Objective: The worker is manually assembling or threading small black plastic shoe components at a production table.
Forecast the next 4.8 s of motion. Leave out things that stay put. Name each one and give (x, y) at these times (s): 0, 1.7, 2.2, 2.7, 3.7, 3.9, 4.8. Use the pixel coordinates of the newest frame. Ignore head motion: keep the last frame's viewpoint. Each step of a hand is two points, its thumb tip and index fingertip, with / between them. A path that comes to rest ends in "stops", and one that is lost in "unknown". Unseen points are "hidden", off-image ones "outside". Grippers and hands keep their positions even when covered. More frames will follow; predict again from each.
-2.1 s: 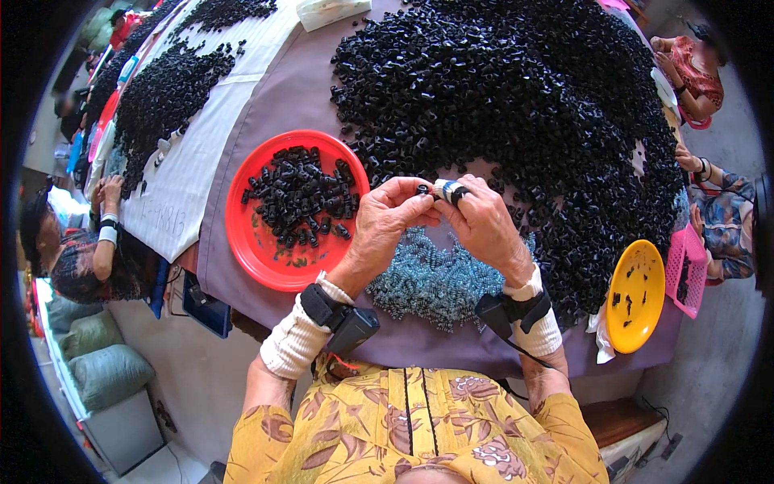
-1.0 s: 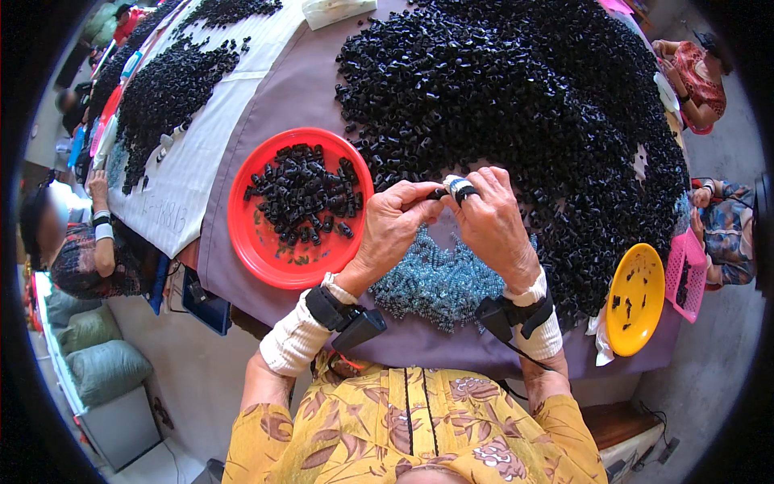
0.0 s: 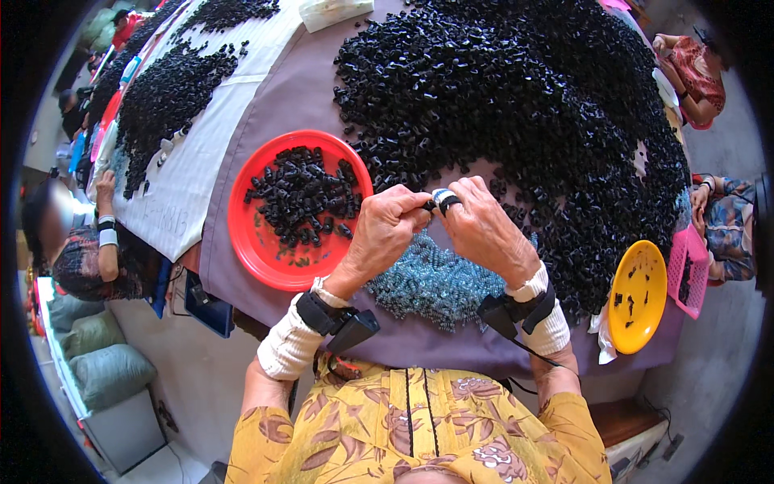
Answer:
left hand: (422, 214)/(431, 200) (421, 201)/(432, 214) (383, 198)/(398, 205) (306, 191)/(321, 205) (411, 201)/(419, 188) (420, 204)/(429, 191) (423, 201)/(430, 184)
right hand: (450, 216)/(452, 213) (433, 216)/(452, 214) (440, 209)/(456, 206) (445, 209)/(445, 209) (457, 224)/(463, 226) (450, 208)/(456, 200) (431, 191)/(433, 175)

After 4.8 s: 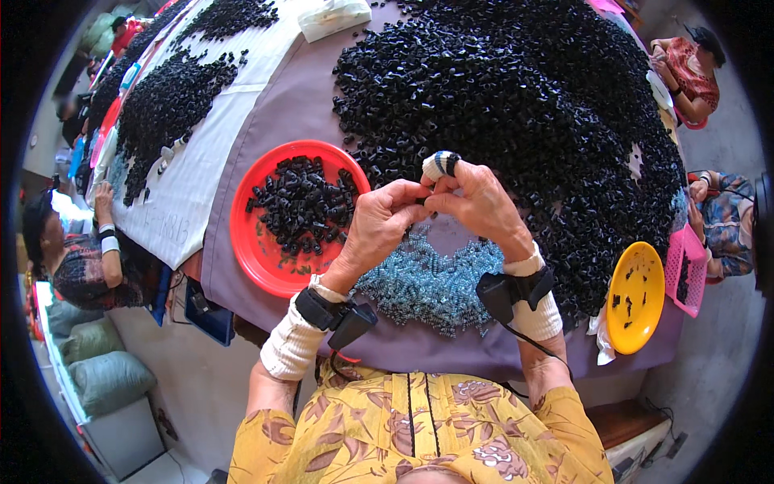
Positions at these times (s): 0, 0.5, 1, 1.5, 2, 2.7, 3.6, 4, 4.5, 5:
small black plastic piece: (422, 200) (403, 193) (424, 203) (425, 195) (435, 198) (436, 201) (435, 206) (436, 210) (438, 220) hidden
left hand: (422, 208)/(429, 191) (401, 199)/(404, 188) (421, 207)/(426, 198) (424, 201)/(428, 191) (437, 206)/(438, 192) (434, 212)/(439, 195) (430, 215)/(438, 202) (425, 203)/(438, 209) (425, 212)/(437, 226) (305, 200)/(330, 211)
right hand: (431, 199)/(432, 183) (431, 214)/(440, 205) (432, 219)/(445, 214) (440, 212)/(448, 202) (450, 203)/(450, 193) (449, 207)/(455, 197) (447, 219)/(453, 214) (435, 218)/(452, 210) (432, 226)/(449, 225) (491, 194)/(501, 192)

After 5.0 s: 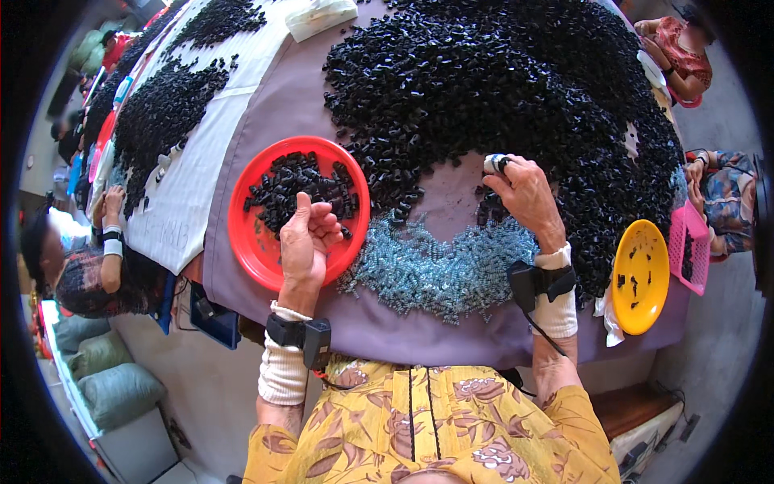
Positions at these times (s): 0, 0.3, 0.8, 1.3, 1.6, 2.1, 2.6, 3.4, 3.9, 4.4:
left hand: (301, 195)/(326, 204) (339, 192)/(357, 200) (375, 189)/(387, 199) (383, 188)/(395, 197) (376, 187)/(388, 197) (393, 192)/(403, 200) (411, 199)/(417, 193) (407, 202)/(413, 192) (403, 189)/(409, 182) (413, 199)/(412, 186)
right hand: (486, 178)/(496, 175) (463, 168)/(469, 164) (432, 186)/(432, 179) (495, 173)/(496, 176) (457, 182)/(460, 180) (446, 203)/(455, 196) (467, 180)/(477, 179) (452, 224)/(455, 217) (460, 185)/(469, 185) (450, 225)/(457, 218)

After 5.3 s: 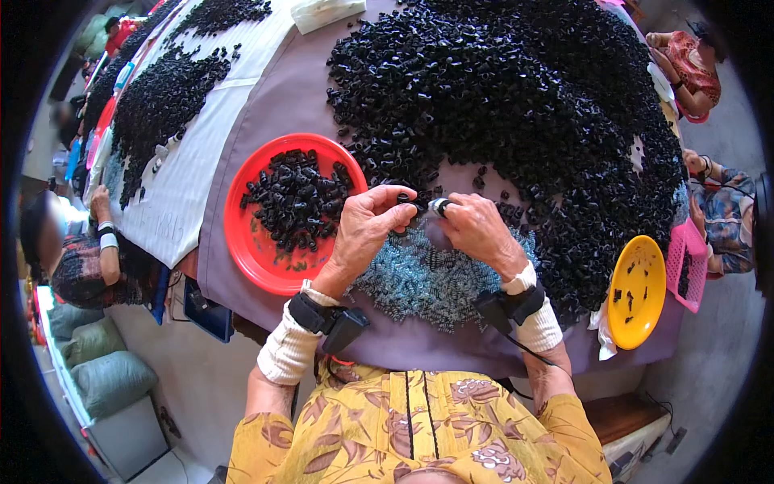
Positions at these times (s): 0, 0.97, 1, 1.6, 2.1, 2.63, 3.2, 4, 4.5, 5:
small black plastic piece: (404, 200) (408, 204) (408, 205) (421, 215) (422, 216) (424, 217) (415, 206) (422, 200) (426, 197) (431, 198)
left hand: (412, 207)/(414, 195) (411, 213)/(413, 198) (412, 214)/(414, 199) (424, 223)/(426, 207) (422, 225)/(424, 209) (426, 223)/(429, 207) (417, 214)/(419, 201) (426, 208)/(429, 197) (429, 204)/(431, 190) (432, 206)/(435, 192)
right hand: (445, 218)/(449, 218) (435, 214)/(441, 215) (437, 214)/(444, 215) (432, 211)/(444, 210) (434, 211)/(448, 213) (438, 213)/(450, 212) (444, 236)/(450, 229) (442, 214)/(447, 201) (446, 203)/(452, 193) (444, 207)/(449, 196)

